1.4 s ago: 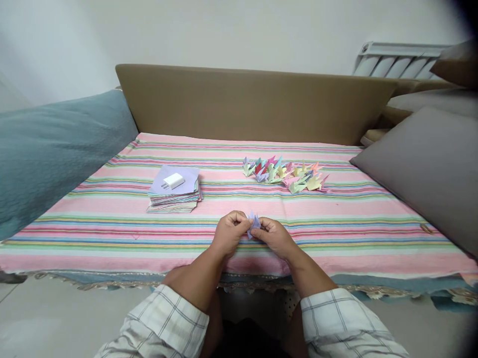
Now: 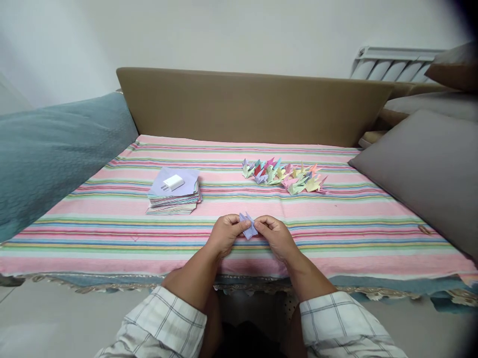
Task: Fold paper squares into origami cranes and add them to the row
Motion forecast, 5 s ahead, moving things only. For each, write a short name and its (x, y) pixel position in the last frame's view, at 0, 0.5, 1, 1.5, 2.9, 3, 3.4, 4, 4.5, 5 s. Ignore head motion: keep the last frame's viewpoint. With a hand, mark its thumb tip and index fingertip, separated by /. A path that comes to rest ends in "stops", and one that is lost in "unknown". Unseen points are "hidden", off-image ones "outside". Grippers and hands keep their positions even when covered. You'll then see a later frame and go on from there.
lavender origami crane: (249, 226) (248, 228) (249, 228) (250, 229) (245, 226) (244, 226) (246, 226) (244, 230) (256, 216) (256, 215)
right hand: (255, 223)/(254, 226) (253, 226)/(253, 228) (252, 226)/(254, 227) (253, 225)/(255, 230) (247, 231)/(254, 236) (247, 231)/(253, 236) (246, 229)/(248, 234) (243, 234)/(248, 241) (255, 219)/(256, 223) (255, 219)/(254, 223)

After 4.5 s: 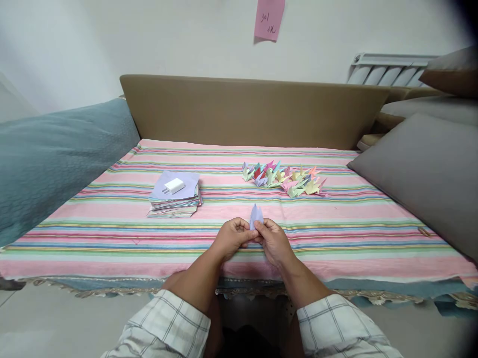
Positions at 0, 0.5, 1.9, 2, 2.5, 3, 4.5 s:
lavender origami crane: (255, 219) (256, 218) (252, 216) (251, 216) (253, 219) (248, 216) (254, 234)
left hand: (259, 232)/(249, 231) (258, 227)/(250, 234) (257, 225)/(247, 230) (255, 225)/(246, 229) (253, 221)/(248, 226) (252, 221)/(246, 224) (261, 238)/(254, 243)
right hand: (255, 221)/(256, 226) (255, 222)/(254, 226) (257, 221)/(260, 217) (257, 222)/(261, 219) (256, 222)/(255, 219) (253, 225)/(252, 222) (262, 235)/(261, 232)

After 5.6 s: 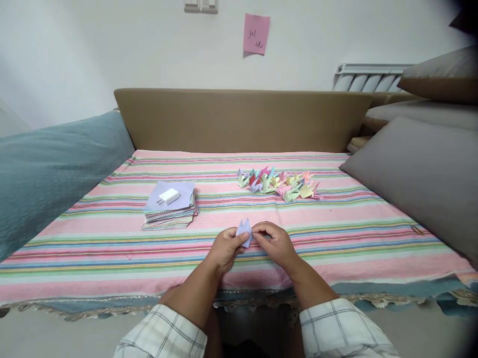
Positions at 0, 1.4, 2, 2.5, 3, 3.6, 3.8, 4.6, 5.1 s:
lavender origami crane: (244, 233) (240, 232) (241, 231) (241, 230) (241, 231) (235, 227) (237, 227) (235, 239) (244, 222)
left hand: (251, 234)/(247, 239) (248, 230)/(242, 237) (248, 230)/(243, 236) (249, 231)/(246, 234) (249, 231)/(245, 235) (243, 226)/(241, 227) (243, 227)/(241, 228) (233, 219)/(234, 226) (247, 230)/(238, 238)
right hand: (255, 233)/(252, 234) (249, 235)/(249, 232) (250, 233)/(247, 227) (250, 231)/(247, 228) (250, 230)/(249, 234) (243, 235)/(245, 231) (239, 238)/(240, 237) (239, 243)/(244, 250) (246, 230)/(249, 238)

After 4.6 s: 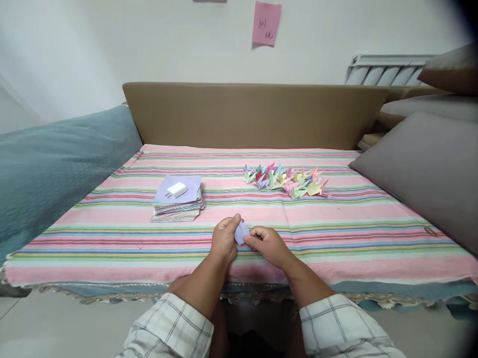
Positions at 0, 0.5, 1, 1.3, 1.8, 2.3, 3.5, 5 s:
lavender origami crane: (241, 233) (250, 217) (253, 216) (254, 214) (254, 218) (251, 222) (256, 221) (254, 224)
left hand: (240, 213)/(240, 220) (254, 225)/(245, 232) (255, 226)/(250, 229) (254, 226)/(248, 230) (257, 227)/(246, 225) (253, 226)/(248, 225) (244, 220)/(245, 225) (253, 222)/(249, 224)
right hand: (245, 237)/(250, 244) (253, 225)/(255, 232) (255, 223)/(257, 230) (255, 224)/(257, 229) (254, 226)/(255, 222) (258, 227)/(252, 225) (263, 218)/(260, 219) (257, 221)/(253, 223)

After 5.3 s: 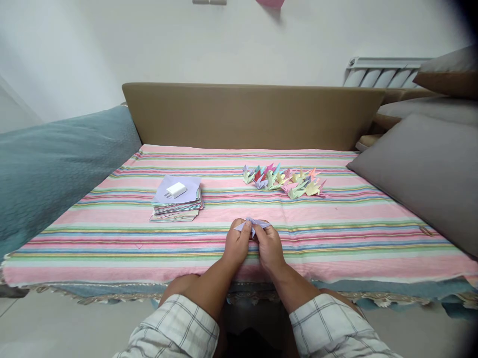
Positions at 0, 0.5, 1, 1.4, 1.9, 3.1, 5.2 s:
lavender origami crane: (252, 226) (252, 226) (249, 223) (249, 222) (252, 222) (250, 213) hidden
left hand: (251, 220)/(250, 233) (250, 220)/(250, 230) (244, 216)/(249, 222) (243, 215)/(248, 221) (246, 216)/(249, 223) (242, 216)/(244, 227) (250, 219)/(253, 230)
right hand: (254, 222)/(250, 223) (253, 221)/(250, 226) (256, 216)/(257, 224) (256, 215)/(256, 223) (259, 214)/(258, 222) (263, 216)/(265, 214) unknown

